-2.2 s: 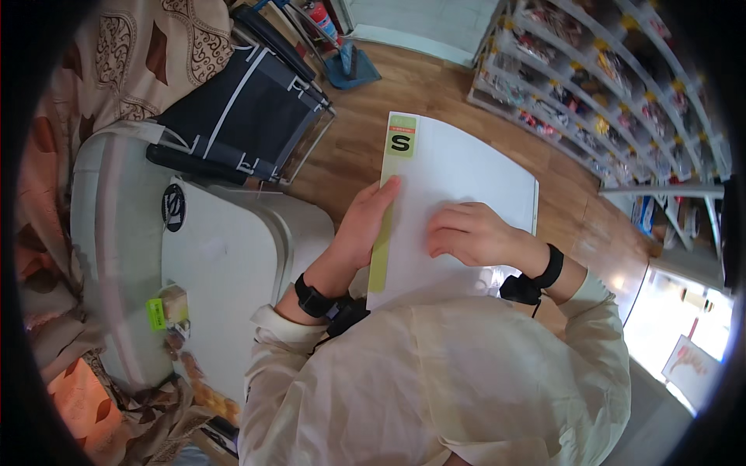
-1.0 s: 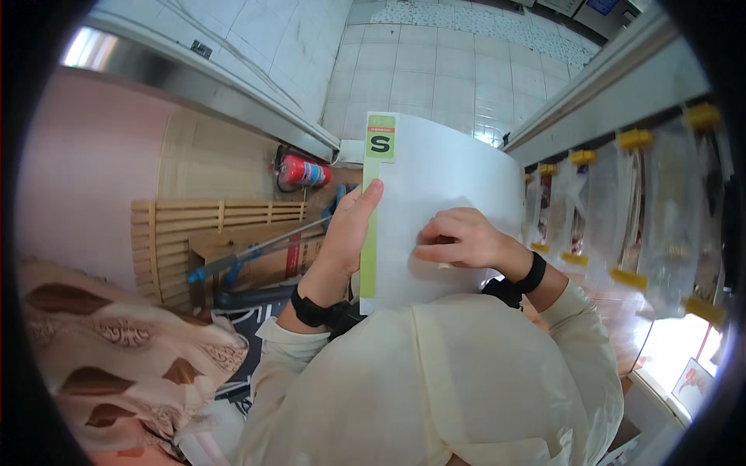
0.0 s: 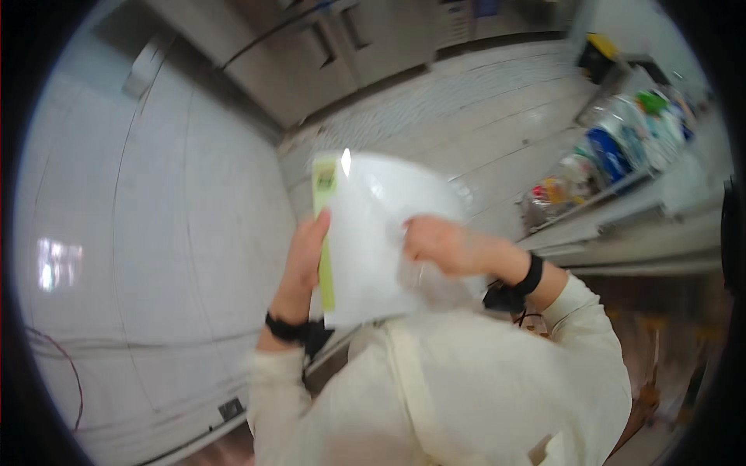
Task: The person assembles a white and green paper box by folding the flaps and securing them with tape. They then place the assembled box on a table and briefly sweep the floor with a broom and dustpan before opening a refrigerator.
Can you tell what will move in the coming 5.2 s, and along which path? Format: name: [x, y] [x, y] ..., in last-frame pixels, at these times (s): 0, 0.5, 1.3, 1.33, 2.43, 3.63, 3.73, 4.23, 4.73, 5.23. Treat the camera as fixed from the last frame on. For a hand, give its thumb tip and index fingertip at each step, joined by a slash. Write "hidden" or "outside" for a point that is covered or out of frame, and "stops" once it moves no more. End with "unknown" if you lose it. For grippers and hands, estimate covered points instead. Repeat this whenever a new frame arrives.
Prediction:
white and green cake box sleeve with clear panel: [385, 233] [342, 119] [362, 81] [358, 83] [318, 57] [309, 35] [305, 57] [321, 53] [359, 32] [424, 45]
clear protective film: hidden [416, 92] [522, 89] [541, 89] [397, 32] [383, 39] [393, 39] [422, 54] [429, 26] [486, 52]
left hand: [326, 211]/[345, 217] [262, 135]/[275, 136] [269, 77]/[282, 78] [265, 77]/[278, 78] [239, 82]/[254, 67] [233, 85]/[246, 70] [234, 84]/[246, 69] [243, 80]/[258, 69] [298, 47]/[304, 46] [373, 35]/[376, 39]
right hand: [423, 269]/[419, 262] [437, 112]/[436, 93] [559, 79]/[556, 78] [572, 86]/[569, 85] [393, 28]/[382, 18] [377, 42]/[378, 36] [384, 37]/[386, 31] [419, 45]/[424, 53] [422, 24]/outside [468, 47]/[465, 41]

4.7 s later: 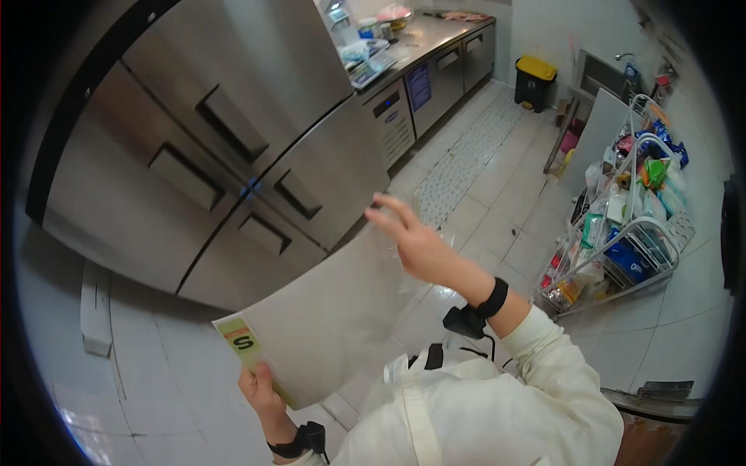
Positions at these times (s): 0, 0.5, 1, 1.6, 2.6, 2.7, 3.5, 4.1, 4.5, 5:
white and green cake box sleeve with clear panel: [326, 315] [406, 254] [411, 129] [513, 112] [501, 30] [500, 29] [489, 33] [482, 21] [483, 7] [486, 7]
clear protective film: [417, 256] [480, 220] [462, 146] [545, 135] [523, 31] [523, 30] [530, 54] hidden hidden hidden
left hand: [259, 364]/[263, 345] [337, 269]/[343, 267] [370, 109]/[364, 109] [481, 98]/[489, 110] [479, 34]/[479, 36] [479, 33]/[479, 35] [483, 25]/[481, 27] [479, 14]/[477, 17] [480, 10]/[477, 12] [485, 7]/[482, 9]
right hand: [402, 245]/[372, 215] [457, 221]/[451, 212] [455, 127]/[457, 129] [556, 120]/[555, 121] [522, 28]/[523, 26] [521, 27]/[522, 26] [534, 57]/[532, 56] [500, 10]/[494, 6] [493, 7]/[493, 4] [489, 6]/[488, 5]

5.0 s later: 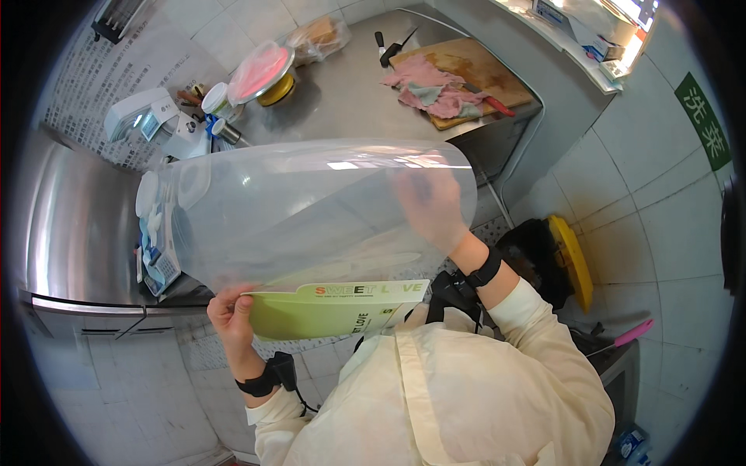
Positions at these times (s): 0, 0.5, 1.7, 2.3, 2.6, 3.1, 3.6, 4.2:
white and green cake box sleeve with clear panel: [321, 233] [336, 228] [382, 236] [353, 267] [343, 277] [362, 273] [350, 271] [310, 197]
left hand: [247, 297]/[248, 287] [249, 279]/[252, 274] [302, 256]/[307, 252] [290, 278]/[296, 274] [299, 270]/[303, 269] [311, 257]/[312, 257] [304, 255]/[299, 251] [249, 236]/[260, 224]
right hand: [397, 181]/[405, 166] [420, 192]/[410, 165] [516, 213]/[513, 192] [401, 187]/[395, 188] [425, 226]/[415, 221] [454, 249]/[447, 248] [460, 247]/[455, 244] [457, 255]/[420, 243]

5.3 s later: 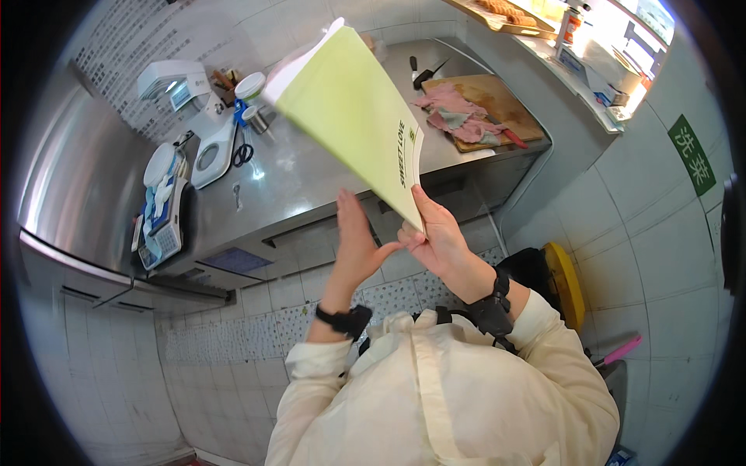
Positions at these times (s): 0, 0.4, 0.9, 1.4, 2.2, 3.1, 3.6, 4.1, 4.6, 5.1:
white and green cake box sleeve with clear panel: [356, 116] [322, 158] [360, 163] [358, 157] [460, 189] [458, 197] [455, 201] [464, 203] [472, 202] [499, 217]
left hand: [403, 242]/[350, 188] [374, 195]/[332, 179] [348, 224]/[367, 212] [343, 209]/[374, 199] [385, 215]/[390, 193] [382, 213]/[392, 197] [381, 211]/[392, 196] [389, 212]/[398, 199] [391, 206]/[377, 171] [509, 249]/[528, 197]
right hand: [418, 188]/[407, 198] [391, 204]/[372, 219] [396, 250]/[388, 243] [412, 251]/[401, 249] [418, 245]/[409, 247] [415, 251]/[406, 247] [415, 248]/[408, 243] [410, 248]/[409, 249] [445, 230]/[447, 228] [433, 241]/[433, 232]

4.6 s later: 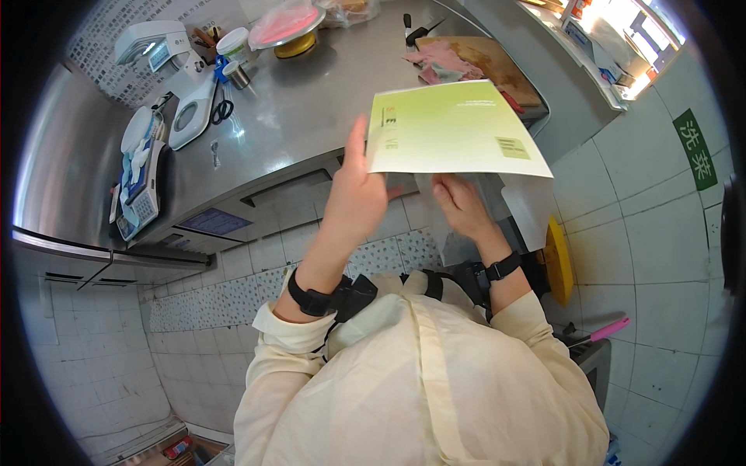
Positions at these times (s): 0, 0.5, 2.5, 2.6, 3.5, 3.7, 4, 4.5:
white and green cake box sleeve with clear panel: [466, 157] [494, 177] [454, 184] [456, 181] [444, 178] [455, 176] stops
second clear protective film: hidden hidden [432, 239] [434, 237] [444, 225] stops
left hand: [378, 156]/[363, 120] [508, 210]/[531, 155] [364, 134]/[376, 159] [366, 137]/[373, 163] [384, 140]/[376, 166] stops
right hand: [434, 188]/[436, 185] [420, 200]/[420, 190] [393, 159]/[376, 125] [394, 161]/[382, 118] [409, 139]/[408, 130] [413, 139]/[410, 127] [421, 138]/[419, 112] [423, 134]/[418, 128]

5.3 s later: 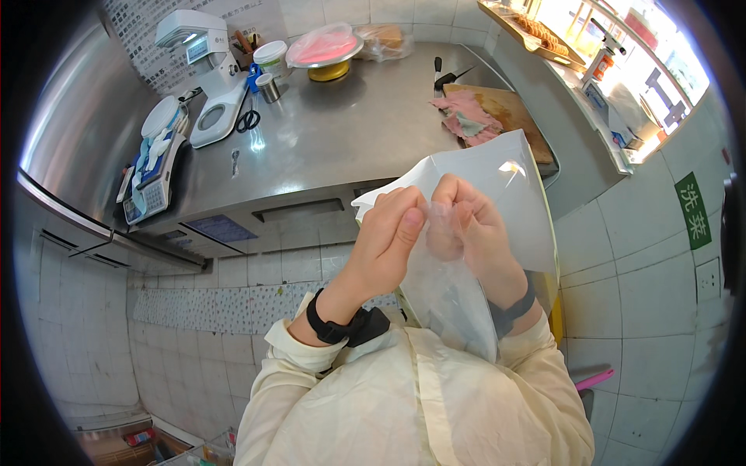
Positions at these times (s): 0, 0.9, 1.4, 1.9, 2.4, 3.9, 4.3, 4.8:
white and green cake box sleeve with clear panel: [472, 239] [478, 241] [476, 249] [479, 257] [482, 261] [474, 249] [474, 253] [479, 245]
second clear protective film: [455, 285] [461, 288] [459, 290] [465, 292] [467, 296] [474, 295] stops
left hand: [421, 207]/[415, 225] [425, 214]/[418, 231] [425, 220]/[419, 237] [431, 222]/[424, 238] [425, 211]/[434, 215] [373, 194]/[380, 212] [372, 193]/[379, 210] [382, 188]/[389, 206]
right hand: [464, 198]/[448, 214] [461, 213]/[462, 212] [465, 217]/[473, 221] [463, 215]/[474, 218] [470, 217]/[471, 214] [444, 195]/[453, 238] [439, 202]/[425, 202] [439, 198]/[431, 208]

